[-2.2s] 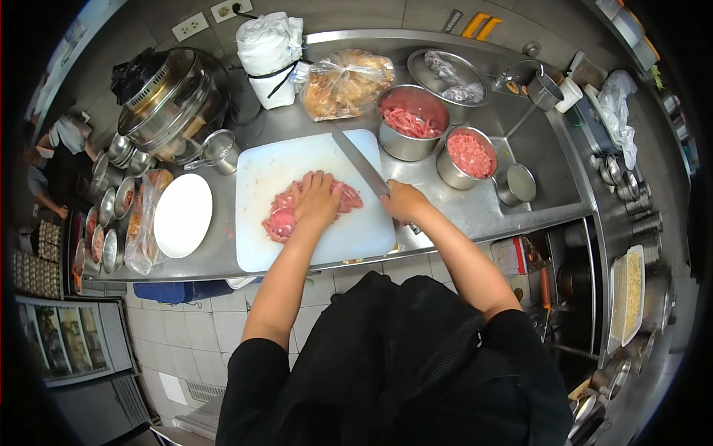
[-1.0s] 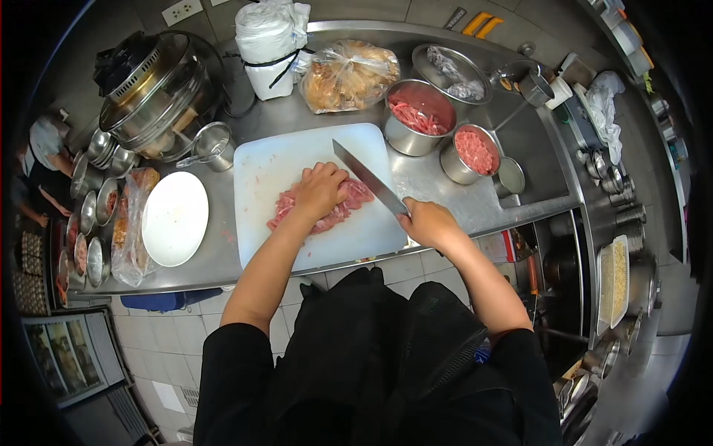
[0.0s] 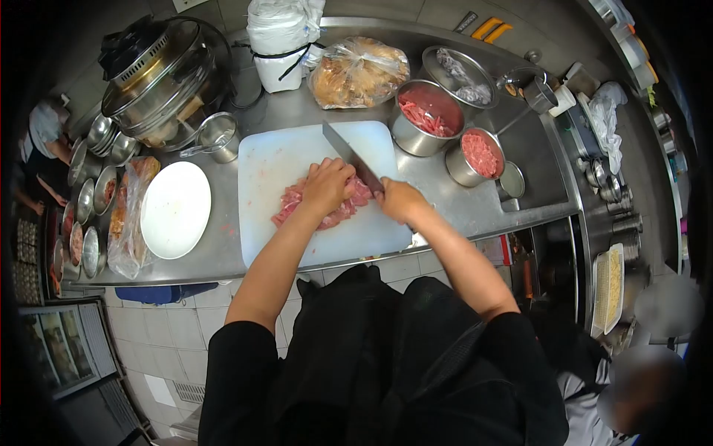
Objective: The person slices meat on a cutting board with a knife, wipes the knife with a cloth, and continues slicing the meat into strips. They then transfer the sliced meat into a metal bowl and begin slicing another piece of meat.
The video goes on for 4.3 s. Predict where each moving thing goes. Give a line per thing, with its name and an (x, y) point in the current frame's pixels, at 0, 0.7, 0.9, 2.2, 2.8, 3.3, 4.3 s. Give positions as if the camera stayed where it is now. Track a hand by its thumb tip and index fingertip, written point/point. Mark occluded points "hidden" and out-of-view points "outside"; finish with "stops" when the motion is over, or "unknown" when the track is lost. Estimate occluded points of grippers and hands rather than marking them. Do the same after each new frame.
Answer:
large steel kitchen knife: (362, 168) (359, 168) (360, 168) (352, 168) (350, 173) (347, 174) (337, 170)
left hand: (351, 190)/(350, 178) (351, 186)/(349, 178) (340, 180)/(341, 173) (337, 178)/(335, 173) (328, 182)/(328, 174) (327, 181)/(327, 174) (322, 185)/(321, 178)
right hand: (377, 194)/(384, 193) (375, 195)/(382, 196) (376, 193)/(383, 193) (368, 193)/(376, 183) (370, 199)/(375, 181) (367, 200)/(374, 182) (356, 199)/(366, 192)

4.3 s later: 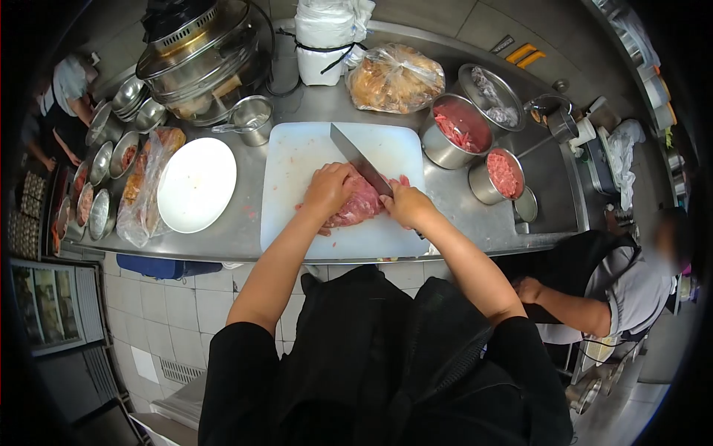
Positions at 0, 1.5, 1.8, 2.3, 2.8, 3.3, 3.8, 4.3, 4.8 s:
large steel kitchen knife: (369, 169) (384, 190) (368, 184) (363, 181) (362, 178) (365, 181) (358, 179) (355, 181) (357, 186)
left hand: (351, 182)/(351, 175) (343, 181)/(342, 172) (345, 181)/(344, 175) (344, 181)/(342, 175) (345, 182)/(342, 177) (343, 181)/(339, 176) (336, 185)/(335, 177) stops
right hand: (384, 199)/(393, 195) (414, 220)/(413, 199) (388, 217)/(393, 205) (382, 213)/(390, 202) (380, 211)/(388, 200) (384, 209)/(392, 198) (374, 210)/(383, 201) (375, 210)/(383, 200) (379, 216)/(385, 207)

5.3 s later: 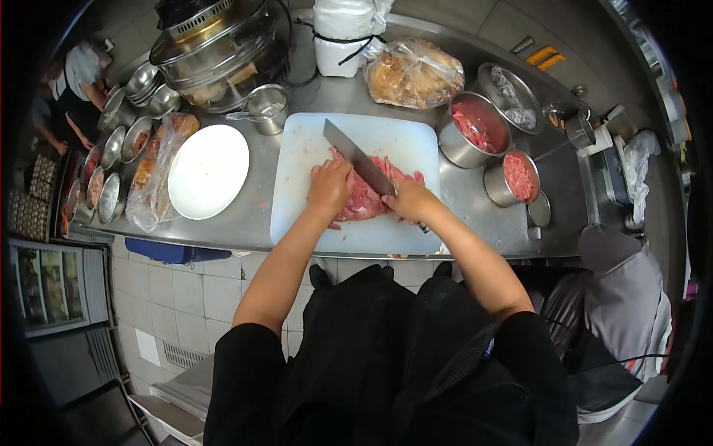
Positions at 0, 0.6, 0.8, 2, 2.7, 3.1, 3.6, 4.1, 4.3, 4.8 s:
large steel kitchen knife: (368, 168) (387, 199) (372, 183) (372, 182) (361, 184) (370, 192) (361, 180) (369, 194) (355, 183) (352, 183)
left hand: (351, 177)/(349, 171) (346, 181)/(346, 173) (348, 181)/(349, 174) (337, 185)/(336, 175) (339, 184)/(337, 178) (339, 184)/(337, 178) (335, 199)/(333, 183) stops
right hand: (384, 201)/(391, 194) (413, 235)/(419, 228) (394, 214)/(399, 208) (399, 215)/(405, 208) (385, 215)/(390, 207) (398, 226)/(402, 219) (381, 215)/(387, 202) (399, 227)/(404, 215) (380, 212)/(386, 202) (379, 214)/(382, 203)

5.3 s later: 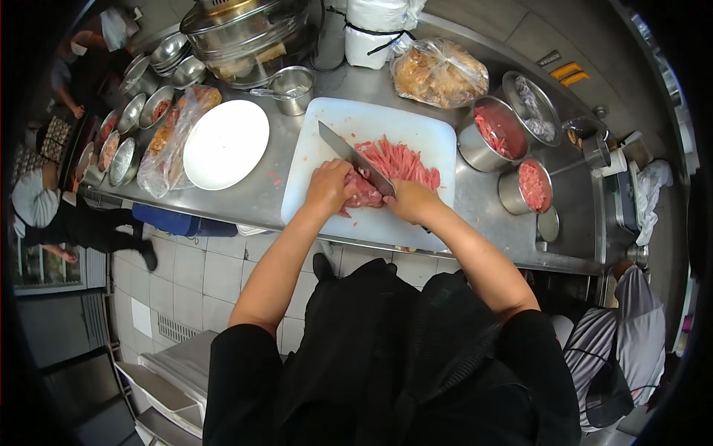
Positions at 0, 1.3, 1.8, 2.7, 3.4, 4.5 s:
large steel kitchen knife: (367, 168) (366, 178) (358, 173) (378, 184) (366, 188) (367, 166)
right hand: (385, 201)/(393, 193) (390, 210)/(396, 205) (384, 207)/(389, 200) (410, 217)/(415, 208) (387, 219)/(393, 214) (394, 195)/(396, 182)

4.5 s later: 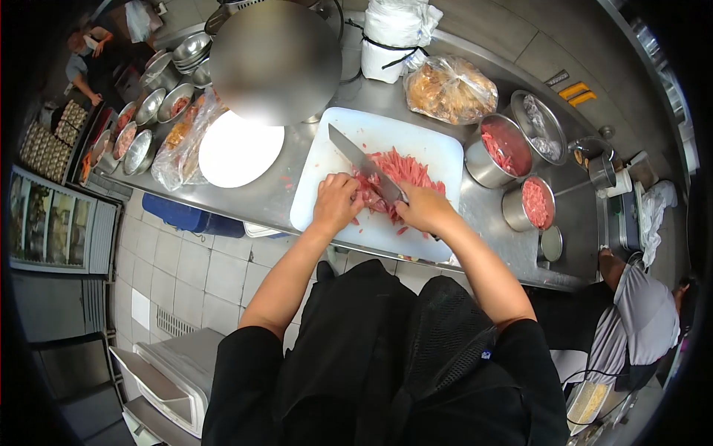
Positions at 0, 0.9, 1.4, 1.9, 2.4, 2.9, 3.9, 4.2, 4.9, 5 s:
large steel kitchen knife: (375, 175) (383, 183) (360, 170) (357, 176) (370, 196) (375, 187) (373, 189) (363, 199) (370, 198) (371, 202)
left hand: (359, 197)/(356, 187) (359, 196)/(355, 189) (358, 198)/(354, 192) (355, 197)/(353, 192) (350, 196)/(349, 193) (345, 196)/(344, 192) (346, 205)/(347, 199) (346, 208)/(345, 201) (342, 199)/(341, 194) (342, 202)/(341, 196)
right hand: (399, 204)/(402, 192) (410, 214)/(414, 207) (379, 194)/(385, 193) (378, 208)/(383, 207) (395, 220)/(398, 213) (403, 218)/(407, 216) (398, 218)/(403, 209) (393, 229)/(396, 221) (401, 224)/(407, 222) (401, 228)/(407, 225)

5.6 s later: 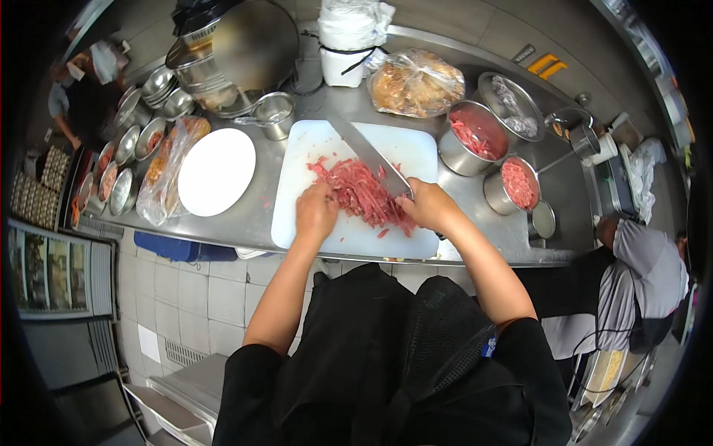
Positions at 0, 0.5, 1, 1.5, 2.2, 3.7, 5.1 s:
large steel kitchen knife: (382, 167) (359, 181) (414, 207) (415, 169) (443, 240) (387, 171) (391, 171)
pile of raw red meat: (362, 194) (376, 196) (375, 192) (371, 188) (384, 193) (352, 183) (344, 195)
left hand: (330, 202)/(329, 197) (394, 188)/(395, 161) (353, 163)/(347, 141) (432, 177)/(424, 142) (364, 165)/(352, 152) (379, 179)/(369, 149) (345, 240)/(339, 186)
right hand: (399, 200)/(405, 195) (399, 218)/(402, 204) (451, 248)/(453, 231) (417, 208)/(419, 209) (443, 272)/(442, 272) (404, 189)/(407, 189) (421, 196)/(420, 187)

